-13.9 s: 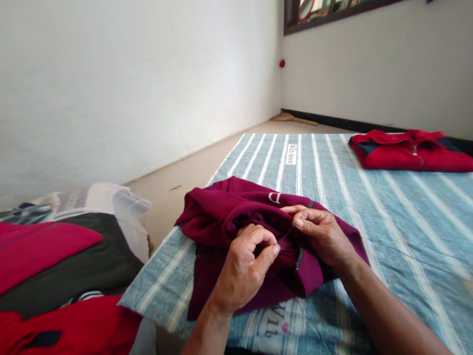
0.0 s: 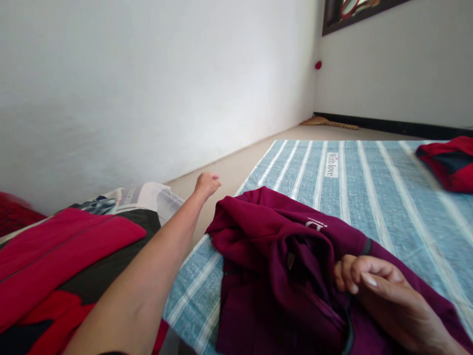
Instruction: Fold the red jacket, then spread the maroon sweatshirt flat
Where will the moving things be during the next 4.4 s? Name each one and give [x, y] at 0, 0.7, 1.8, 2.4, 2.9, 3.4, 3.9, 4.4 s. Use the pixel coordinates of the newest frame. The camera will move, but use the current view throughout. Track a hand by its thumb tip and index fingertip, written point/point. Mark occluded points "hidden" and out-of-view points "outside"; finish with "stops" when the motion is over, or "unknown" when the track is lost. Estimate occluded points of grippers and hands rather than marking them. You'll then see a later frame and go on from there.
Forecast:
maroon sweatshirt: [310, 271] [303, 281] [314, 288] [322, 291] [328, 295] [320, 285] [330, 279] [318, 274]
right hand: [362, 275]/[360, 288] [378, 287]/[375, 295] outside/[369, 328] outside/[384, 330] outside/[375, 318] [366, 349]/[347, 333] outside/[345, 346] outside/[395, 322]

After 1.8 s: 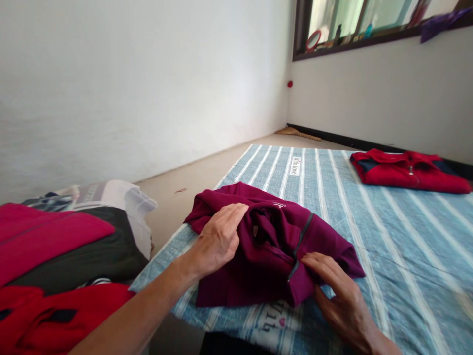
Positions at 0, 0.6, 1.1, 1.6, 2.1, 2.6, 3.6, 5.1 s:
maroon sweatshirt: [270, 245] [276, 247] [277, 244] [274, 244] [281, 239] [274, 236] stops
left hand: [233, 232]/[253, 209] [271, 247]/[271, 246] [276, 247]/[267, 252] [269, 263]/[260, 254] [272, 270]/[276, 262] [273, 279]/[264, 277] [264, 290]/[249, 287] [264, 290]/[261, 295]
right hand: [318, 279]/[302, 263] [316, 278]/[310, 262] [296, 277]/[300, 247] [298, 273]/[289, 269] [298, 281]/[288, 278] [314, 277]/[317, 257] [329, 261]/[331, 243] unknown

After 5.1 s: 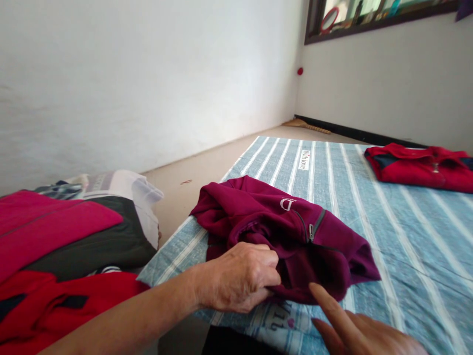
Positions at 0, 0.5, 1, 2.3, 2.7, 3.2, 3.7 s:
maroon sweatshirt: [281, 237] [282, 240] [282, 238] [289, 231] [285, 199] [270, 206] [263, 189]
left hand: [272, 289]/[270, 294] [269, 305]/[266, 301] [271, 284]/[266, 291] [268, 178]/[276, 183] [288, 104]/[298, 103] [276, 158]/[276, 157] [251, 199]/[251, 202]

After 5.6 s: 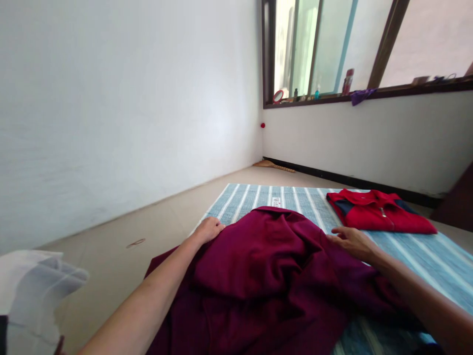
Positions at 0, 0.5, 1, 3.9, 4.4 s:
maroon sweatshirt: [266, 276] [267, 270] [260, 236] [257, 265] [279, 306]
left hand: [224, 226]/[220, 233] [234, 231]/[229, 232] [212, 149]/[204, 149] unknown
right hand: [328, 234]/[330, 233] [314, 230]/[315, 235] [320, 174]/[321, 174] [327, 343]/[307, 336] outside

